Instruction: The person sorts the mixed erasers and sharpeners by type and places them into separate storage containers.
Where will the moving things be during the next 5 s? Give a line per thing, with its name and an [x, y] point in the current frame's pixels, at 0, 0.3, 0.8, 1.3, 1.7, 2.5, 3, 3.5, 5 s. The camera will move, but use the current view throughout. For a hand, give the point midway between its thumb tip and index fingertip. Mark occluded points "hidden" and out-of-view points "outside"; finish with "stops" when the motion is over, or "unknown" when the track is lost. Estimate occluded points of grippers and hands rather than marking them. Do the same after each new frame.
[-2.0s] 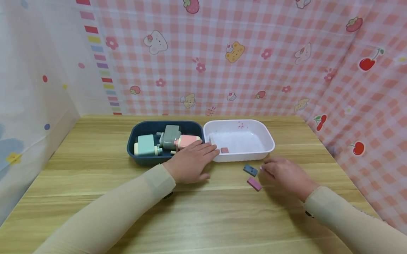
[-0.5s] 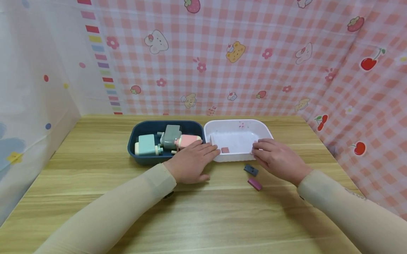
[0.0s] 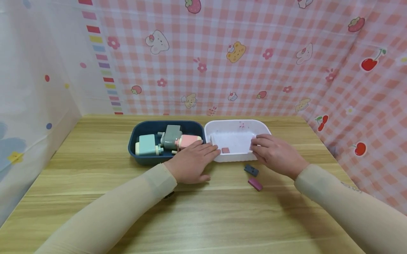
light pink eraser: [252, 147] [251, 143] [248, 140] [243, 138] [239, 136] [236, 147] stops
right hand: [249, 151] [248, 148] [245, 144] [241, 142] [237, 141] [232, 140] [235, 145] [246, 162] [249, 184]

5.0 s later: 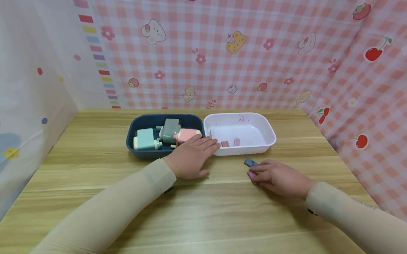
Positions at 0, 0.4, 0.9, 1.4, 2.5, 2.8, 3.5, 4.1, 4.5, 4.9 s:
magenta eraser: [252, 176] [252, 178] [248, 164] [245, 152] [241, 134] [242, 131] [241, 127] [239, 123] [236, 122] [236, 121]
right hand: [249, 179] [249, 181] [245, 169] [240, 155] [238, 140] [238, 138] [237, 133] [235, 129] stops

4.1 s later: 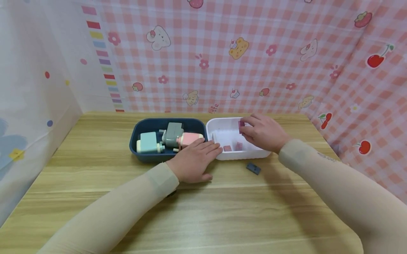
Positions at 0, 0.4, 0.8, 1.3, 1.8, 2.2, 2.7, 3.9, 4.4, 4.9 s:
magenta eraser: [242, 127] [239, 126] [238, 125] [237, 127] [236, 128] [233, 145] stops
right hand: [237, 133] [236, 131] [235, 131] [235, 132] [234, 133] [233, 134] [234, 135] [240, 137] [243, 141] [243, 148]

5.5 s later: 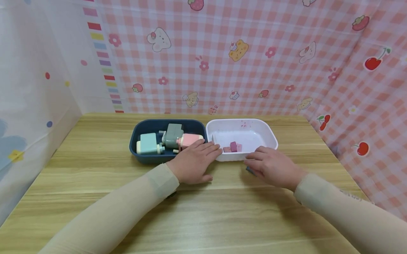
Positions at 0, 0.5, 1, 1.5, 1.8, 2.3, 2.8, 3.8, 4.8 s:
dark blue eraser: [251, 170] [251, 170] [251, 170] [251, 170] [250, 169] [252, 172] [252, 172] [252, 170] [252, 160]
right hand: [243, 166] [247, 170] [249, 171] [249, 171] [249, 171] [250, 174] [248, 174] [247, 173] [247, 164]

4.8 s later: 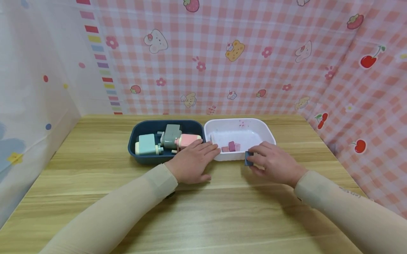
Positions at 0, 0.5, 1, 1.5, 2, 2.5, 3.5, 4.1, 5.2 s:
dark blue eraser: [249, 159] [250, 154] [250, 149] [251, 143] [249, 137] [246, 133] [238, 127] [236, 127] [235, 128]
right hand: [245, 163] [246, 158] [246, 154] [247, 148] [245, 143] [242, 138] [234, 132] stops

